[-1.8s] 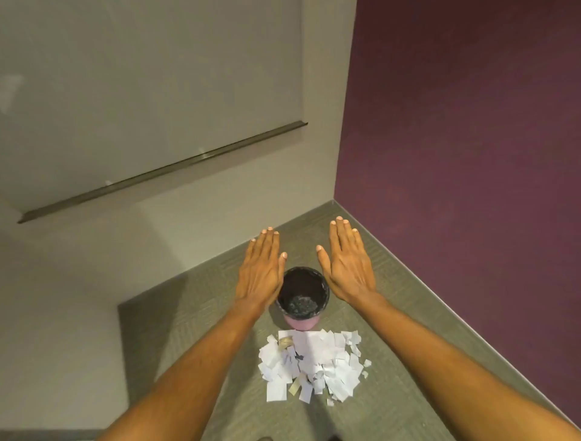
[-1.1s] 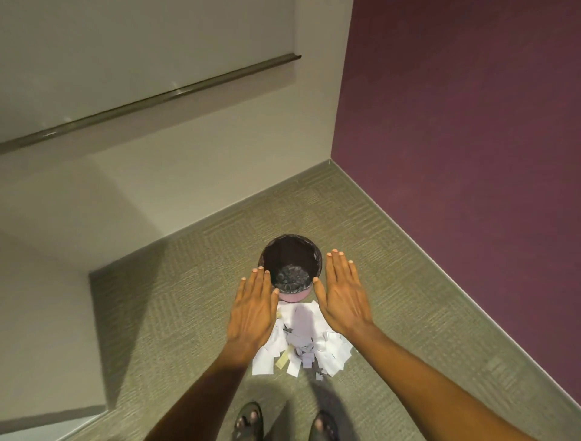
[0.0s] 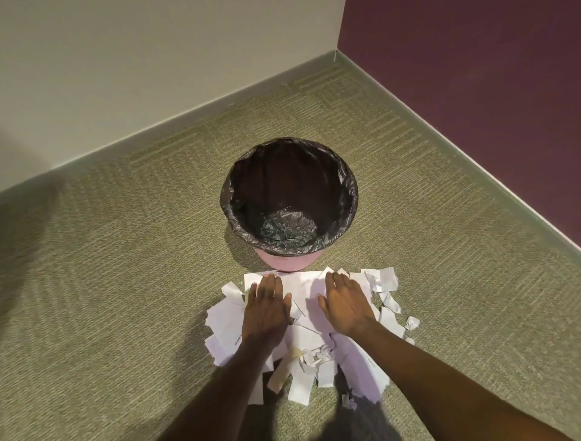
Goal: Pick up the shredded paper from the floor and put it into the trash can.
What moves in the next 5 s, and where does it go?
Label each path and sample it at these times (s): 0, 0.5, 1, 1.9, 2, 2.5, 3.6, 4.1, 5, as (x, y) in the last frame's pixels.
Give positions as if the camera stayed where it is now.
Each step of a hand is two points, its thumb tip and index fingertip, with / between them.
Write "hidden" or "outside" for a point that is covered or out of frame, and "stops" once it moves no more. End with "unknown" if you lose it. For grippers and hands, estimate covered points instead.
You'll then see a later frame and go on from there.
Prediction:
small bunch of white paper scraps: hidden hidden hidden (292, 287) (291, 289) (285, 290) (265, 231) (280, 223) hidden
white paper slip: hidden hidden hidden hidden (314, 308) (319, 313) (313, 201) (304, 222) (288, 227)
left hand: (286, 298)/(277, 294) (291, 300)/(283, 278) (288, 304)/(285, 276) (284, 314)/(300, 288) (281, 316)/(301, 290) (285, 307)/(294, 300) (262, 220)/(257, 219) (272, 197)/(262, 201) (321, 322)/(309, 295)
right hand: (319, 293)/(330, 273) (309, 297)/(325, 281) (320, 296)/(327, 286) (324, 306)/(330, 294) (325, 305)/(331, 295) (332, 311)/(333, 311) (337, 210)/(335, 203) (330, 214)/(332, 204) (338, 311)/(355, 305)

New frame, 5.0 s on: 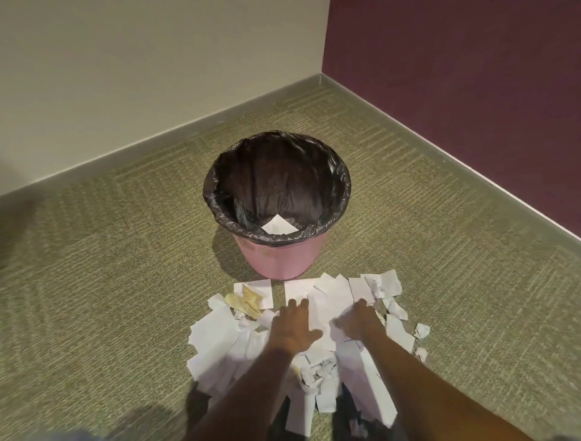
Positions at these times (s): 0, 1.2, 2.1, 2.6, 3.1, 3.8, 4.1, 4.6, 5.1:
bunch of large white paper pieces: (316, 323) (308, 334) (344, 341) (258, 208) (252, 181) hidden hidden hidden hidden
stack of white paper pieces: (343, 300) (341, 290) (394, 197) (319, 154) (283, 188) hidden hidden hidden hidden
left hand: (320, 331)/(305, 303) (298, 327)/(292, 325) (349, 322)/(348, 309) (256, 193)/(267, 183) (235, 175)/(245, 171) (321, 185)/(299, 209) (349, 299)/(338, 304) (348, 338)/(330, 304) (337, 335)/(340, 303)
right hand: (338, 320)/(357, 313) (356, 300)/(360, 300) (394, 179)/(410, 185) (344, 153)/(345, 161) (313, 170)/(316, 179) (357, 167)/(350, 166) (370, 237)/(372, 238) (347, 311)/(369, 317) (366, 312)/(370, 305)

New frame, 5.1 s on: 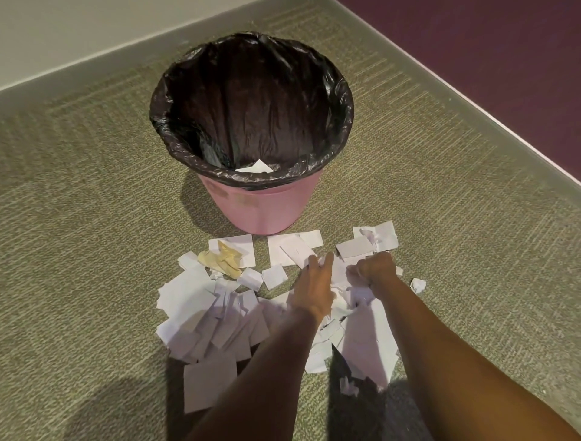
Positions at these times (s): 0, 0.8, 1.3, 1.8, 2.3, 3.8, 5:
few white paper scraps: (329, 275) (318, 287) (221, 62) (238, 164) hidden hidden hidden
bunch of white paper pieces: (356, 264) (380, 257) (387, 63) (293, 102) (249, 165) (249, 165) hidden
crumpled white paper scraps: (188, 289) (188, 289) (188, 289) (188, 289) (188, 289) (185, 266) hidden
yellow and white paper scraps: (221, 260) (221, 260) (221, 260) (221, 260) (221, 260) (240, 268) (267, 157)
left hand: (327, 292)/(330, 258) (324, 277)/(321, 265) (220, 76)/(214, 51) (200, 90)/(198, 78) (190, 256)/(169, 263) (170, 271)/(161, 257) (260, 113)/(245, 85)
right hand: (359, 267)/(363, 260) (389, 253)/(393, 248) (395, 72)/(395, 63) (306, 92)/(303, 74) (266, 106)/(275, 121) (238, 291)/(247, 259) (260, 183)/(254, 159)

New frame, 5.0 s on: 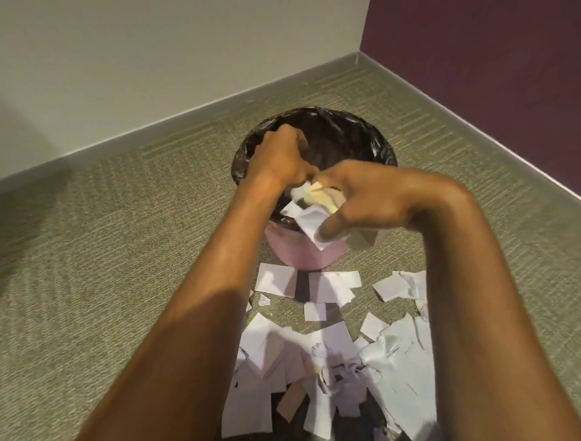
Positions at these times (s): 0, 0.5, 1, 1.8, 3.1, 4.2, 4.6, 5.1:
yellow and white paper scraps: (318, 205) (325, 171) (288, 206) stops
white rectangular paper piece: (276, 280) (276, 280) (276, 280) (276, 280) (289, 278) (202, 145) (309, 162) hidden
overlapping white paper slips: (333, 286) (333, 286) (333, 286) (333, 286) (309, 295) (467, 126) (336, 188) (314, 208)
left hand: (318, 173)/(306, 150) (215, 163)/(213, 188) (282, 292)/(265, 268) (289, 292)/(279, 272) (273, 291)/(275, 277) (199, 137)/(189, 131) (314, 149)/(298, 150) (336, 255)/(316, 278)
right hand: (319, 233)/(315, 214) (310, 167)/(336, 147) (416, 169)/(410, 169) (315, 303)/(339, 265) (310, 308)/(322, 295) (419, 132)/(444, 127) (334, 146)/(353, 162) (400, 175)/(401, 185)

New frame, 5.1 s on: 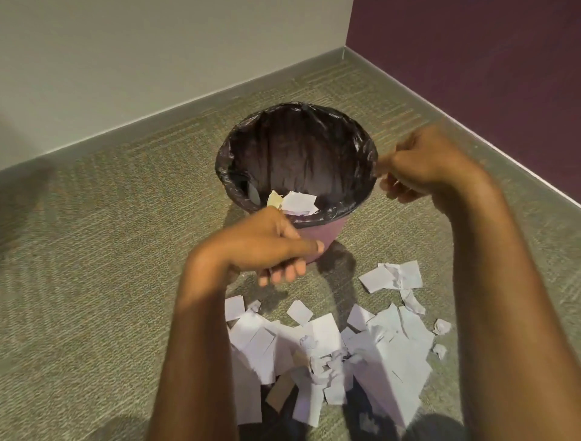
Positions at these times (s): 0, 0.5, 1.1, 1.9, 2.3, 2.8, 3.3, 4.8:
handful of torn white paper: (265, 346) (265, 346) (256, 352) (287, 343) (296, 336) (291, 334) (291, 341) (264, 149)
small wad of white paper scraps: (329, 350) (329, 350) (310, 356) (344, 363) (376, 303) (378, 275) (374, 271) (330, 153)
left hand: (317, 247)/(299, 271) (292, 372)/(279, 318) (267, 382)/(278, 351) (276, 336)/(286, 314) (278, 315)/(279, 287) (284, 315)/(279, 296) (283, 328)/(278, 315) (268, 143)/(257, 132)
right hand: (379, 168)/(380, 178) (315, 384)/(328, 324) (322, 364)/(323, 347) (345, 333)/(342, 319) (379, 288)/(372, 273) (376, 259)/(371, 242) (370, 254)/(366, 237) (338, 157)/(336, 144)

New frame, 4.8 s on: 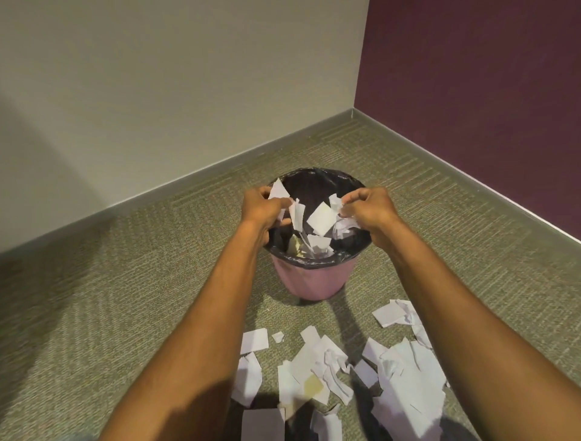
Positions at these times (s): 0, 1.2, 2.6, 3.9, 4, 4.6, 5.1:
handful of torn white paper: (287, 206) (310, 242) (310, 242) hidden hidden hidden hidden
white paper strips: (320, 362) (329, 360) (340, 338) hidden hidden hidden hidden
cluster of creased white paper slips: (394, 314) (392, 313) (410, 281) (314, 242) stops
small torn white paper scrap: hidden hidden hidden (345, 310) (345, 310) (348, 338) (351, 356)
left hand: (291, 204)/(282, 196) (333, 378)/(326, 330) (344, 330)/(340, 322) (245, 314)/(233, 311) (261, 330)/(241, 315) (290, 352)/(280, 331) (269, 343)/(277, 336)
right hand: (344, 213)/(342, 203) (378, 308)/(407, 295) (410, 272)/(411, 269) (377, 281)/(375, 281) (344, 302)/(354, 292) (339, 339)/(351, 340) (362, 380)/(350, 353)

